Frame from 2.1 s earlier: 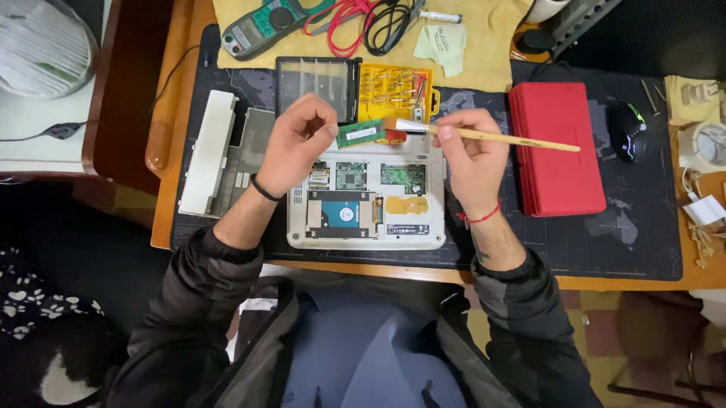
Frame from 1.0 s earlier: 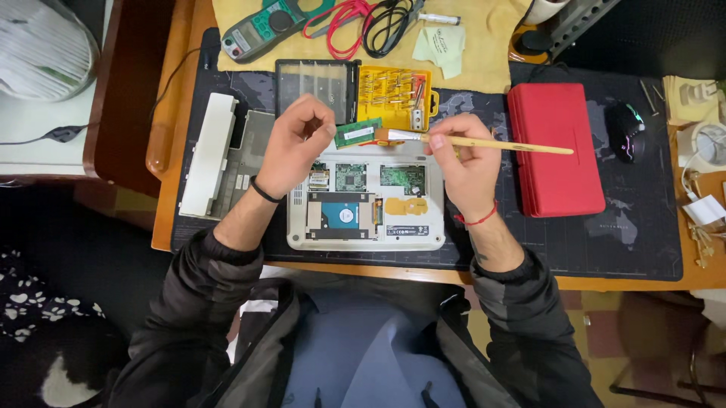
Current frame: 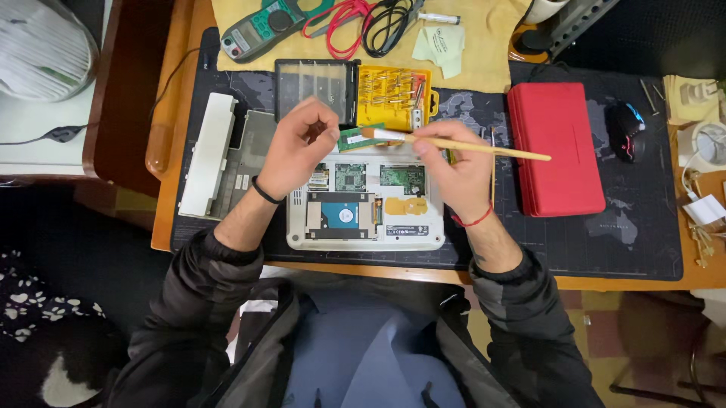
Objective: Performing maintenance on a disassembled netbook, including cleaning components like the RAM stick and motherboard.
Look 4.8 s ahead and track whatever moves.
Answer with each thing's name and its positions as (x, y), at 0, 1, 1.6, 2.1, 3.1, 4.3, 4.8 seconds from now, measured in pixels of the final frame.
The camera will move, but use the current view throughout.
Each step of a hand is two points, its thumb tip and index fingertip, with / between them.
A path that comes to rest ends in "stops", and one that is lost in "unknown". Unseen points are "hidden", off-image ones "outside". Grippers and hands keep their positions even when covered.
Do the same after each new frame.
green RAM stick: (360, 138) (353, 126) (361, 140) (373, 149) (377, 156) (385, 175) (321, 152)
wooden-handled paintbrush: (457, 145) (474, 135) (453, 147) (467, 175) (462, 129) stops
left hand: (334, 128)/(335, 135) (326, 118)/(326, 126) (331, 129)/(332, 137) (347, 136)/(346, 145) (352, 143)/(353, 150) (354, 172)/(358, 177) (289, 163)/(297, 165)
right hand: (416, 137)/(417, 129) (441, 122)/(437, 114) (456, 145)/(446, 116) (462, 183)/(476, 144) (460, 165)/(462, 157) (409, 158)/(406, 162) (410, 150)/(405, 150)

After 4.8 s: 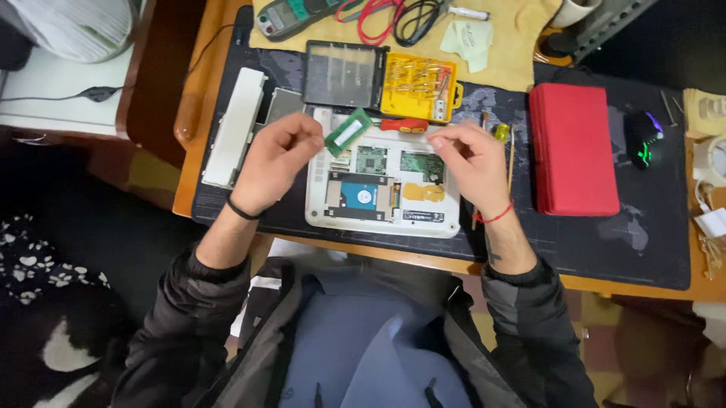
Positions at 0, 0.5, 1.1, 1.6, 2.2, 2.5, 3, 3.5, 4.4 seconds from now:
green RAM stick: (348, 131) (284, 126) (259, 130) (236, 112) (270, 122) (279, 122) (276, 119) (284, 121) (285, 123)
left hand: (316, 140)/(325, 142) (258, 145)/(262, 147) (229, 142)/(234, 140) (210, 127)/(212, 122) (271, 141)/(274, 144) (285, 148)/(282, 153) (276, 144)/(277, 152) (281, 151)/(282, 157) (339, 118)/(354, 125)
right hand: (434, 137)/(429, 136) (429, 138)/(424, 138) (424, 144)/(419, 144) (418, 146)/(413, 147) (418, 149)/(413, 149) (416, 147)/(412, 148) (416, 147)/(412, 149) (417, 146)/(412, 149) (423, 130)/(420, 120)

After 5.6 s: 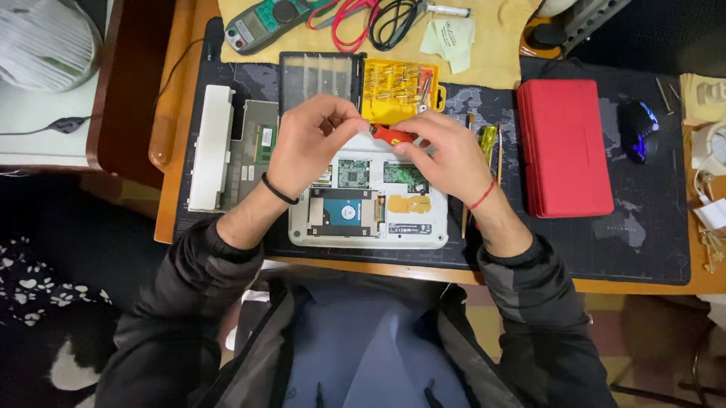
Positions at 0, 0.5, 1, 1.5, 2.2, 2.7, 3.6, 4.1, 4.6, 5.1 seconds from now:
small red precision screwdriver: (392, 136) (420, 102) (397, 109) stops
white netbook with exposed internals: (369, 192) (369, 192) (369, 192) (369, 192) (369, 192) (371, 189) (372, 193) (379, 180) (388, 165) (383, 187)
left hand: (363, 120)/(358, 123) (308, 97)/(323, 103) (316, 114)/(318, 113) (313, 114)/(316, 115) (315, 109)/(305, 125) (299, 179)/(298, 173) (302, 182)/(294, 172) (300, 184)/(287, 163) (304, 171)/(287, 141) (310, 180)/(297, 159)
right hand: (397, 141)/(395, 127) (426, 109)/(426, 94) (409, 118)/(408, 104) (404, 120)/(405, 100) (451, 141)/(454, 130) (447, 204)/(453, 189) (444, 195)/(450, 186) (455, 199)/(470, 178) (455, 189)/(482, 156) (451, 206)/(466, 179)

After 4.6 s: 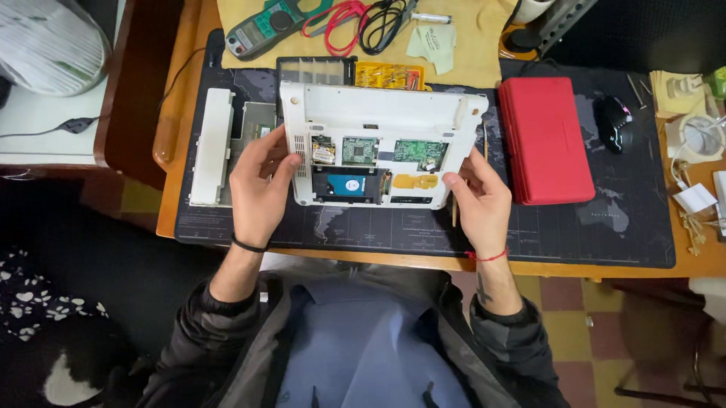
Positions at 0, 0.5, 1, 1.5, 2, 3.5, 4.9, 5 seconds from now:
white netbook with exposed internals: (378, 151) (374, 174) (370, 183) stops
small pale green cleaning cloth: (431, 46) (431, 46) (431, 46) (431, 46) (431, 46) (438, 51) (379, 157) (381, 158)
left hand: (299, 156)/(282, 127) (305, 167)/(292, 149) (307, 168)/(294, 159) (308, 167)/(295, 162) (305, 149)/(310, 140) (302, 142)/(316, 142) (363, 157)/(367, 156) (367, 161)/(370, 159)
right hand: (442, 173)/(465, 140) (439, 190)/(453, 165) (440, 190)/(446, 173) (434, 191)/(445, 176) (447, 146)/(447, 134) (449, 63)/(451, 50) (369, 196)/(392, 146) (367, 184)/(385, 153)

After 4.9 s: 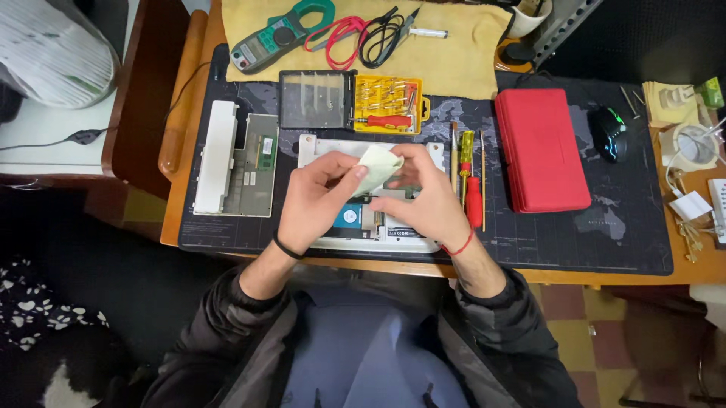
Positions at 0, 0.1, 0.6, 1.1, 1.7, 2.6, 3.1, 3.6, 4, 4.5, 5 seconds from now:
small pale green cleaning cloth: (379, 168) (381, 170) (381, 179) (367, 184) (390, 182) (407, 216) (374, 165) (394, 154) (337, 155) (343, 146) (407, 153)
left hand: (363, 168)/(367, 167) (367, 172)/(370, 170) (376, 185)/(373, 177) (353, 173)/(372, 163) (372, 180)/(386, 169) (300, 173)/(309, 161) (301, 173)/(305, 154) stops
right hand: (369, 206)/(391, 157) (367, 195)/(385, 164) (387, 170)/(392, 173) (390, 174)/(373, 182) (391, 187)/(392, 171) (423, 230)/(401, 232) (394, 173)/(367, 172) (407, 149)/(394, 156) (348, 152)/(332, 156) (356, 147)/(339, 159) (417, 150)/(405, 159)

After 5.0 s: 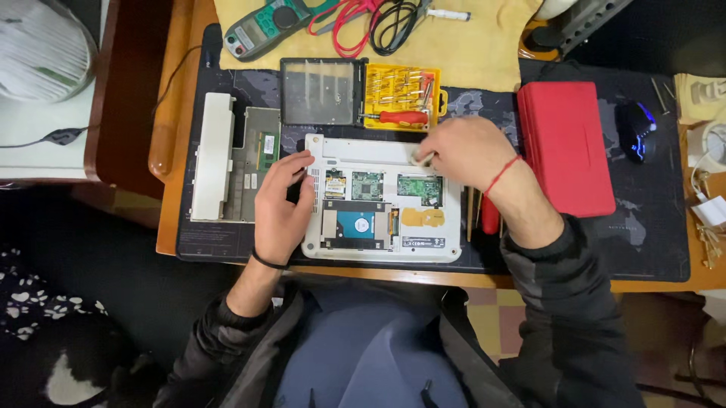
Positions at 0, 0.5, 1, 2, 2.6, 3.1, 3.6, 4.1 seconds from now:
small pale green cleaning cloth: (421, 155) (334, 141) (423, 158) (332, 146) (335, 150) (396, 158) (386, 167) (310, 162)
left hand: (308, 179)/(312, 160) (310, 177)/(311, 159) (308, 178)/(323, 152) (307, 181)/(290, 138) (308, 179)/(296, 138) (308, 180)/(303, 141) (338, 184)/(349, 170) (306, 166)/(308, 157)
right hand: (432, 152)/(418, 161) (357, 157)/(338, 152) (437, 160)/(420, 166) (356, 161)/(338, 158) (336, 152)/(341, 156) (394, 157)/(389, 162) (389, 160)/(378, 158) (403, 181)/(387, 175)

